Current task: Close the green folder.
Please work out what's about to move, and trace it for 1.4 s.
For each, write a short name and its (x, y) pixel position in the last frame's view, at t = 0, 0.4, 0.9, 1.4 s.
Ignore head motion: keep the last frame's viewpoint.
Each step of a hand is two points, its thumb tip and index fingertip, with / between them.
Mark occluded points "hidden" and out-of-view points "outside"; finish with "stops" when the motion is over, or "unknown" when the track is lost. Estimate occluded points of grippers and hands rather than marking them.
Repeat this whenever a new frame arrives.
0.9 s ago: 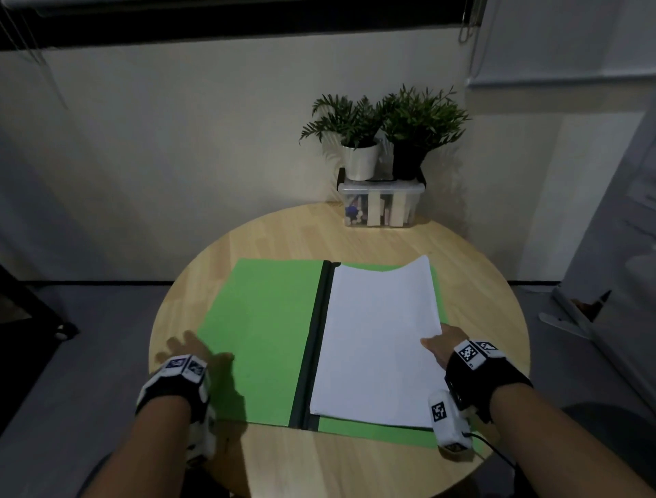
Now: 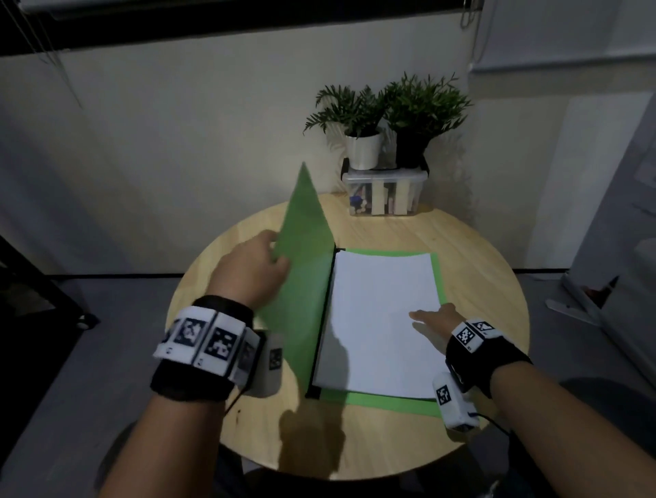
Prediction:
green folder with black spine: (320, 313) (388, 316) (344, 301) (297, 245)
left hand: (287, 254)/(281, 238) (391, 383)/(374, 339) (337, 383)/(340, 330) (295, 304)/(294, 270)
right hand: (418, 313)/(450, 312) (448, 289)/(440, 316) (388, 336)/(383, 316) (324, 289)/(324, 271)

